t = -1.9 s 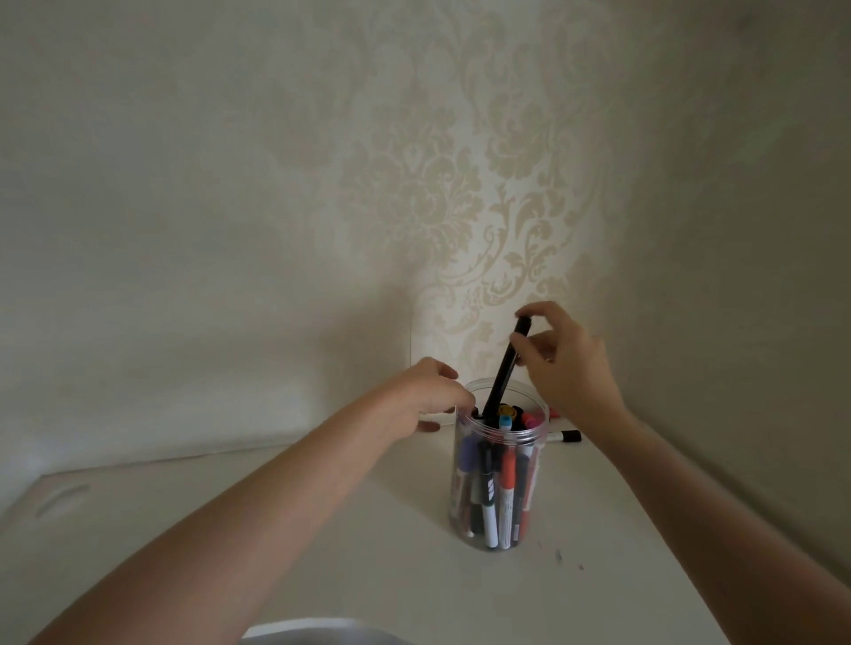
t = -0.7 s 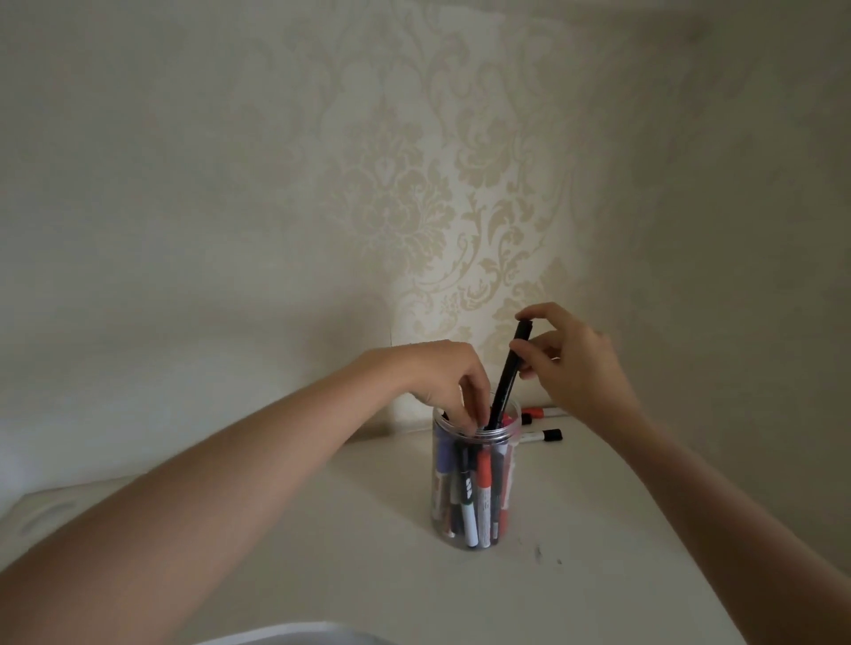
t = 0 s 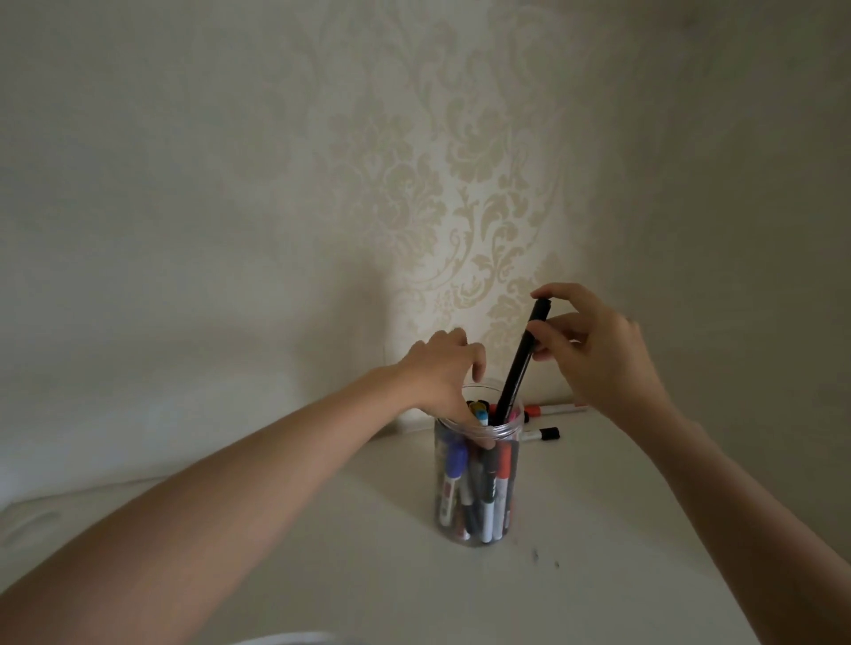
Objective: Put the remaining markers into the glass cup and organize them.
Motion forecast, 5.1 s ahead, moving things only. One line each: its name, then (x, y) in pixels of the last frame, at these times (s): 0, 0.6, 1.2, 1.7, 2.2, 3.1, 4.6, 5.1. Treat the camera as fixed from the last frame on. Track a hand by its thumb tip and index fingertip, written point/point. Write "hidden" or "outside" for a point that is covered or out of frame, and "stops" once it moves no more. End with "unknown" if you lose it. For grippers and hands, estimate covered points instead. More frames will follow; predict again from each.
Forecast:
clear jar of markers: (477, 469) (477, 469) (477, 472) (479, 469) (476, 468) (469, 479) (479, 445) (471, 440)
all-black marker: (521, 360) (487, 380) (478, 462) (481, 471) (478, 471) (473, 480) hidden hidden
white marker with black cap: (536, 435) (536, 435) (536, 435) (536, 435) (534, 436) (530, 437) (485, 372) (489, 393)
left hand: (495, 442)/(481, 381) (470, 431)/(470, 424) (475, 410)/(480, 384) (471, 425)/(480, 404) (473, 423)/(474, 403) (458, 338)/(475, 359) (480, 463)/(467, 376) (476, 464)/(458, 378)
right hand: (533, 322)/(533, 298) (499, 353)/(493, 328) (480, 400)/(473, 412) (462, 408)/(481, 408) (455, 393)/(492, 393) (532, 436)/(530, 418) (481, 365)/(488, 364) (480, 366)/(503, 377)

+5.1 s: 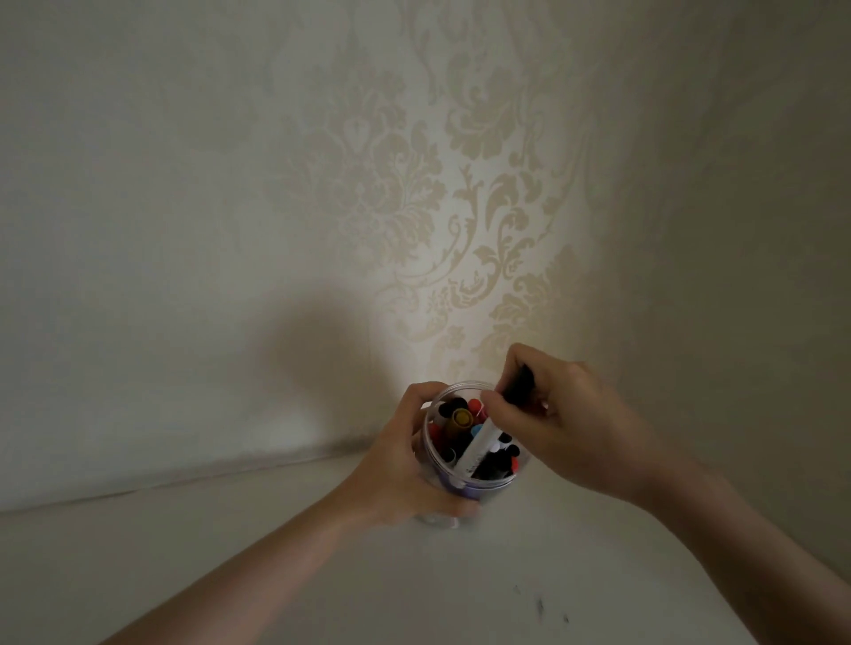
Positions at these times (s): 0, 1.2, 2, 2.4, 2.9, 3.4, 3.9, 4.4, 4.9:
clear jar of markers: (468, 457) (472, 476) (494, 517) (496, 515) (498, 512) (494, 511) (486, 521) stops
white marker with black cap: (493, 427) (663, 576) (663, 576) (663, 576) (663, 576) (663, 576) (614, 528) (588, 503) (538, 413)
left hand: (474, 502)/(455, 396) (439, 402)/(443, 384) (462, 483)/(451, 458) (458, 482)/(465, 445) (454, 473)/(463, 469) (535, 468)/(539, 460) (508, 386)/(517, 399) (478, 419)/(484, 429) (464, 438)/(456, 459)
right hand: (483, 390)/(512, 406) (551, 496)/(536, 423) (461, 597)/(537, 436) (462, 576)/(538, 420) (470, 566)/(535, 418) (477, 550)/(522, 406) (478, 539)/(508, 407) (609, 509)/(606, 509) (549, 368)/(556, 378)

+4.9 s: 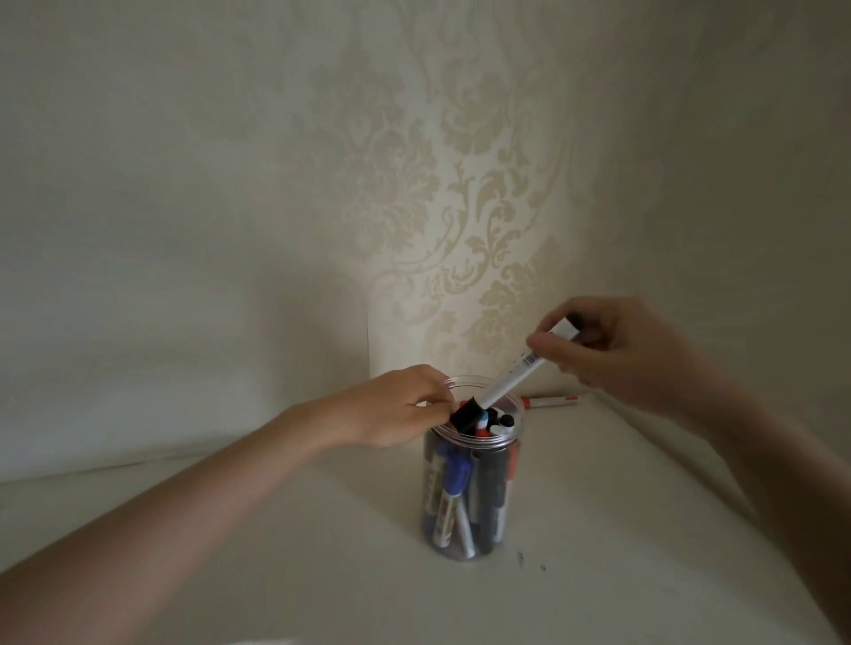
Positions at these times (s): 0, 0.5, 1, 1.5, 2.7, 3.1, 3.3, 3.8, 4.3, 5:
clear jar of markers: (471, 473) (471, 483) (473, 494) (476, 502) (441, 462) stops
white marker with black cap: (516, 372) (487, 393) (519, 397) (478, 451) (429, 480) (428, 480) (428, 481) (427, 485) hidden hidden
white marker with black cap: (508, 404) (508, 404) (508, 404) (508, 404) (508, 404) (495, 417) (505, 389) (486, 339) (428, 431) (428, 487)
left hand: (454, 404)/(446, 425) (454, 403)/(455, 412) (473, 419)/(463, 450) (476, 410)/(484, 451) (469, 392)/(467, 364) (471, 403)/(476, 381) (465, 366)/(470, 369) (411, 383)/(420, 409) (413, 400)/(418, 407) (441, 384)/(442, 364)
right hand: (527, 338)/(533, 347) (479, 349)/(494, 368) (510, 362)/(521, 367) (473, 410)/(471, 412) (483, 483)/(477, 413) (488, 420)/(491, 404) (507, 402)/(510, 393) (497, 307)/(503, 294) (425, 387)/(412, 370) (525, 347)/(519, 352)

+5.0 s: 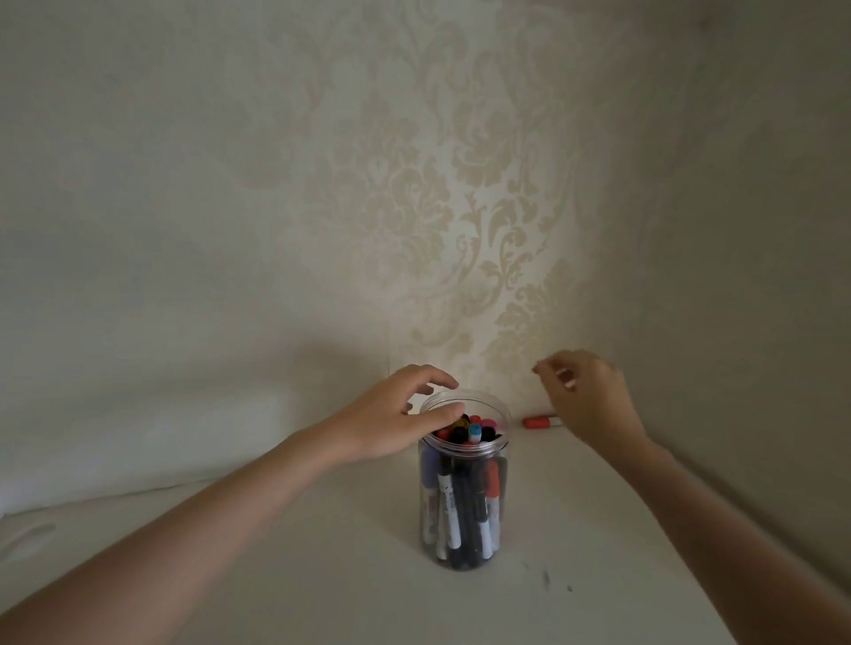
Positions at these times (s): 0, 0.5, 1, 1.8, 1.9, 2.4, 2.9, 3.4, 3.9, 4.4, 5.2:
clear jar of markers: (464, 484) (464, 484) (464, 484) (464, 484) (464, 484) (465, 492) (466, 491) (465, 495) (464, 498) (469, 494) (492, 491)
white marker with black cap: (449, 505) (449, 505) (449, 505) (449, 505) (449, 505) (456, 510) (456, 510) (459, 514) (467, 521) (475, 517) (510, 521)
white marker with red cap: (548, 422) (553, 424) (548, 349) (464, 399) (479, 403) (486, 395) (459, 415) (449, 417) (447, 503) (456, 533) (492, 533)
left hand: (461, 403)/(460, 383) (470, 374)/(483, 394) (464, 414)/(459, 389) (451, 439)/(444, 390) (447, 434)/(445, 395) (426, 451)/(458, 453) (437, 464)/(446, 434) (425, 438)/(438, 401) (428, 442)/(440, 396) (446, 467)/(445, 409) (483, 471)/(466, 400)
right hand: (540, 365)/(535, 370) (539, 433)/(545, 412) (549, 314)/(552, 292) (478, 353)/(484, 338) (488, 351)/(492, 337) (508, 351)/(516, 333) (477, 377)/(485, 361) (432, 370)/(456, 346) (445, 465)/(449, 445) (464, 542)/(490, 417) (490, 513)/(484, 425)

